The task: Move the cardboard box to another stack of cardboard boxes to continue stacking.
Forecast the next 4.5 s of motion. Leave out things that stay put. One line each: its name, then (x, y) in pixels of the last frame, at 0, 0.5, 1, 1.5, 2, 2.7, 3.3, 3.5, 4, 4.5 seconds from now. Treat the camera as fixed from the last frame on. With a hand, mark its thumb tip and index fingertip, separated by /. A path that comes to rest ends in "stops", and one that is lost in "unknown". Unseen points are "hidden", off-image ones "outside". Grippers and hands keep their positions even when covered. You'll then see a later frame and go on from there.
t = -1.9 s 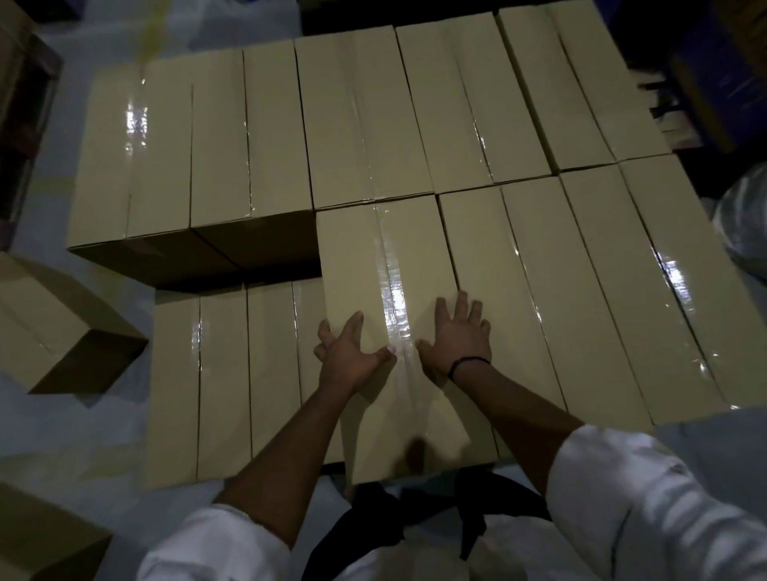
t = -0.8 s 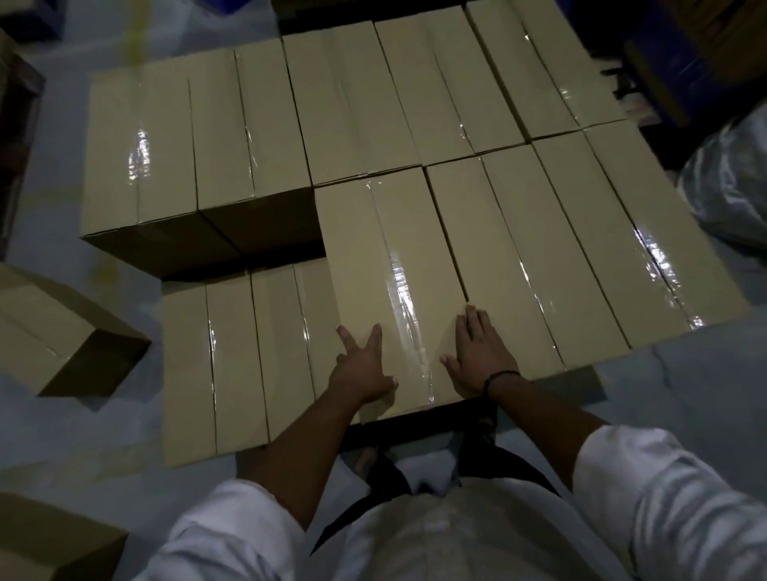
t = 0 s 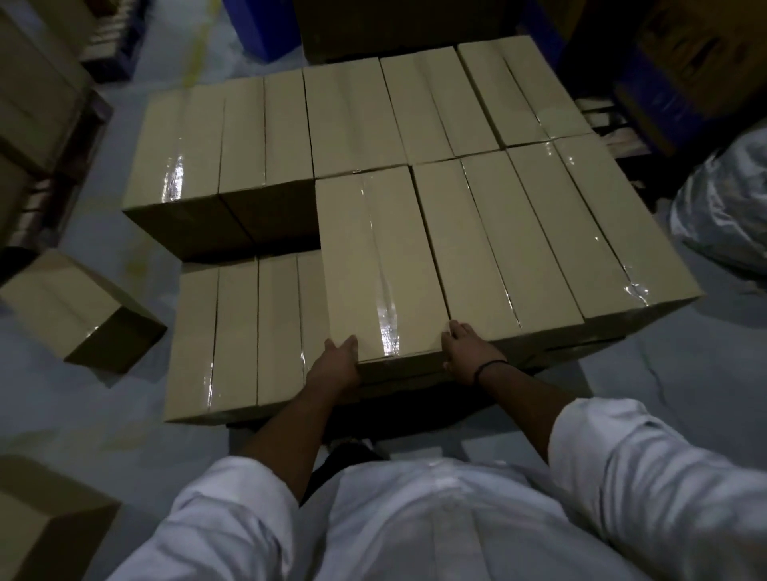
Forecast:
left hand: (352, 378)/(354, 338) (350, 348)/(353, 338) (350, 365)/(352, 337) (356, 364)/(352, 336) (361, 347)/(340, 298) (367, 353)/(352, 309) (374, 380)/(357, 328) (369, 366)/(344, 319) (270, 431)/(233, 395) (40, 557)/(4, 529)
right hand: (448, 361)/(446, 334) (457, 348)/(452, 346) (456, 348)/(452, 348) (448, 352)/(450, 343) (432, 355)/(445, 317) (449, 359)/(447, 321) (442, 347)/(441, 311) (422, 338)/(422, 299) (306, 398)/(302, 359) (73, 500)/(75, 455)

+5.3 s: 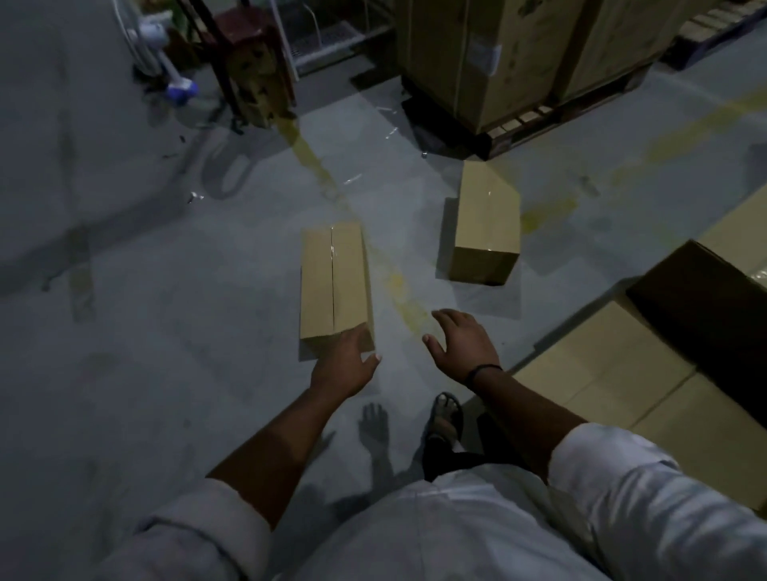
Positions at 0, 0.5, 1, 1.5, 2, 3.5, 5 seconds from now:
taped brown cardboard box: (487, 223) (487, 223) (487, 223) (487, 223) (486, 221) (544, 246) (764, 492)
left hand: (380, 351)/(363, 322) (425, 239)/(411, 217) (443, 177)/(437, 164) (464, 153)/(456, 154) (485, 198)/(479, 194) (563, 169)/(556, 161) outside
right hand: (426, 335)/(437, 312) (466, 230)/(476, 219) (487, 177)/(498, 173) (507, 162)/(519, 162) (503, 200)/(513, 195) (568, 184)/(603, 200) outside

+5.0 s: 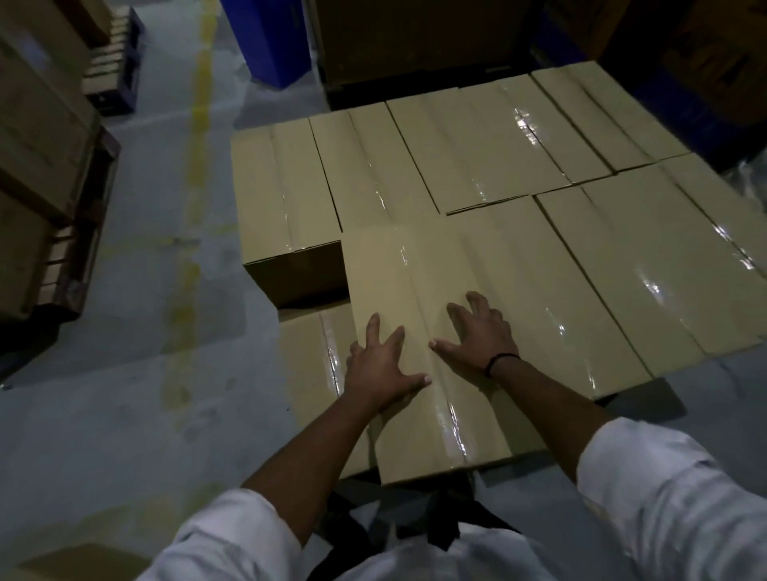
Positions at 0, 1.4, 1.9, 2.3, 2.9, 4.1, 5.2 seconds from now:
taped brown cardboard box: (434, 345) (414, 335) (407, 321) (408, 308) (404, 298) (400, 295) (406, 299)
left hand: (432, 379)/(401, 327) (441, 373)/(414, 323) (460, 451)/(427, 387) (443, 451)/(420, 408) (442, 447)/(424, 408) (437, 461)/(424, 419) (408, 508)/(389, 464)
right hand: (430, 343)/(450, 308) (471, 353)/(471, 323) (517, 423)/(515, 387) (532, 432)/(534, 425) (532, 420)/(530, 407) (549, 428)/(534, 413) (504, 462)/(493, 429)

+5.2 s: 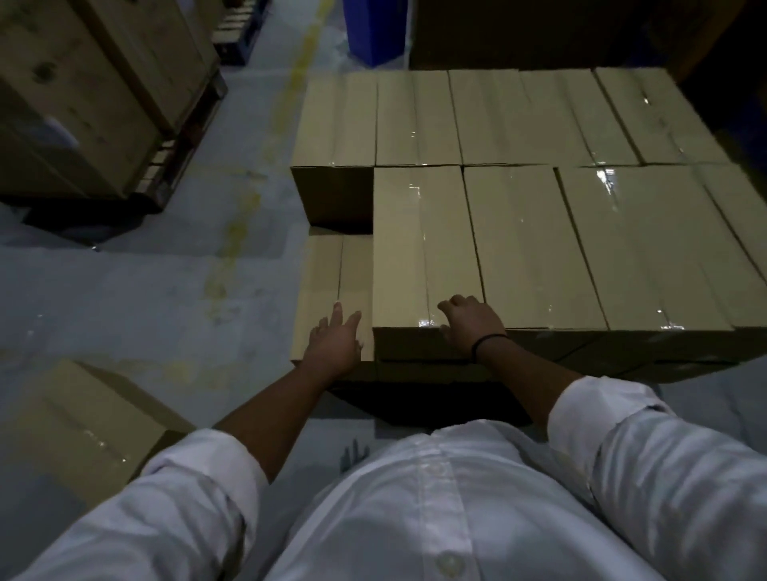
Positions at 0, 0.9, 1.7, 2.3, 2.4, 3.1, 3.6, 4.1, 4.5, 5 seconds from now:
taped brown cardboard box: (96, 431) (96, 431) (96, 431) (96, 431) (96, 431) (100, 427) (88, 417) (37, 362) (92, 330) (197, 317)
left hand: (357, 342)/(354, 311) (228, 437)/(205, 424) outside outside outside (66, 442)/(62, 442) (43, 424)/(39, 419) outside outside (111, 306)/(128, 270)
right hand: (442, 329)/(443, 307) (268, 375)/(257, 361) (57, 425)/(61, 408) (27, 400)/(31, 381) (32, 396)/(38, 377) (88, 423)/(80, 398) (50, 423)/(69, 391) outside (1, 309)/(62, 272) (138, 288)/(199, 261)

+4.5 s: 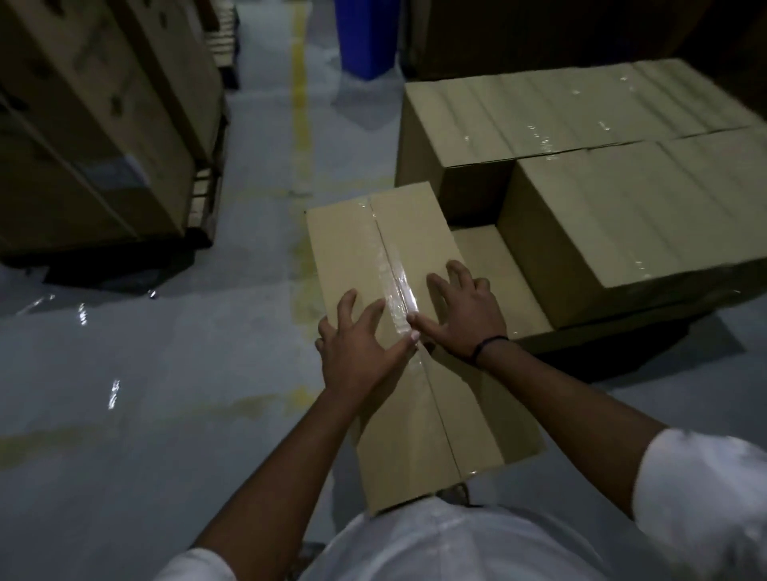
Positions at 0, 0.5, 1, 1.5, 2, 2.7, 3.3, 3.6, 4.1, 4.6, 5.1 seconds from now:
taped brown cardboard box: (413, 335) (511, 300) (527, 252) (526, 242) (524, 234) (519, 231) (519, 230) (516, 230) (517, 226) (522, 223) (527, 224)
left hand: (416, 334)/(382, 301) (545, 285)/(505, 258) (542, 226)/(510, 214) (539, 216)/(508, 208) (538, 208)/(507, 202) (534, 214)/(499, 208) (529, 219)/(496, 209) (529, 223)/(495, 213) (531, 232)/(497, 216) (547, 251)/(507, 234) (545, 275)/(500, 256)
right hand: (411, 316)/(433, 275) (528, 271)/(548, 242) (535, 223)/(551, 202) (533, 217)/(540, 198) (538, 217)/(539, 199) (532, 224)/(529, 205) (533, 224)/(530, 205) (536, 228)/(532, 213) (554, 250)/(542, 217) (578, 270)/(557, 231) (596, 296)/(580, 264)

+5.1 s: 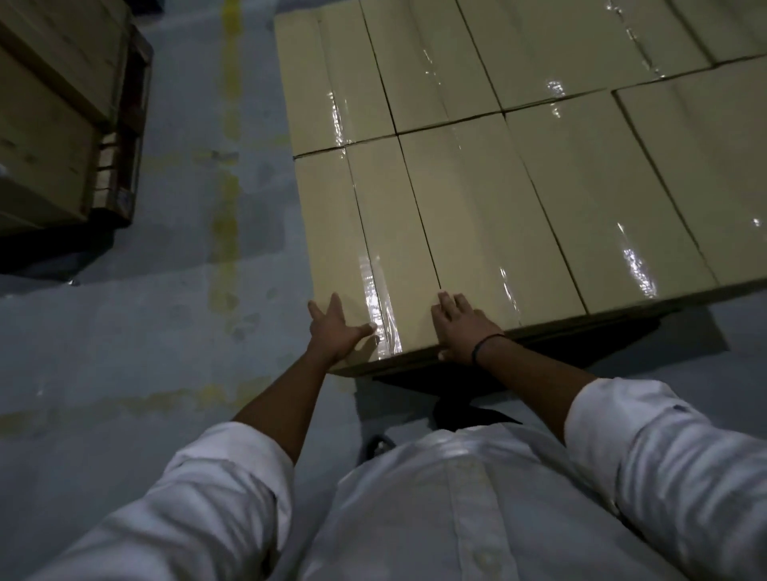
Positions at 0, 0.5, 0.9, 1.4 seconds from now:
left hand: (373, 329)/(331, 295) (360, 359)/(332, 315) (345, 365)/(334, 311) (357, 360)/(351, 319)
right hand: (443, 353)/(438, 304) (461, 357)/(444, 323) (463, 351)/(444, 322) (455, 364)/(452, 319)

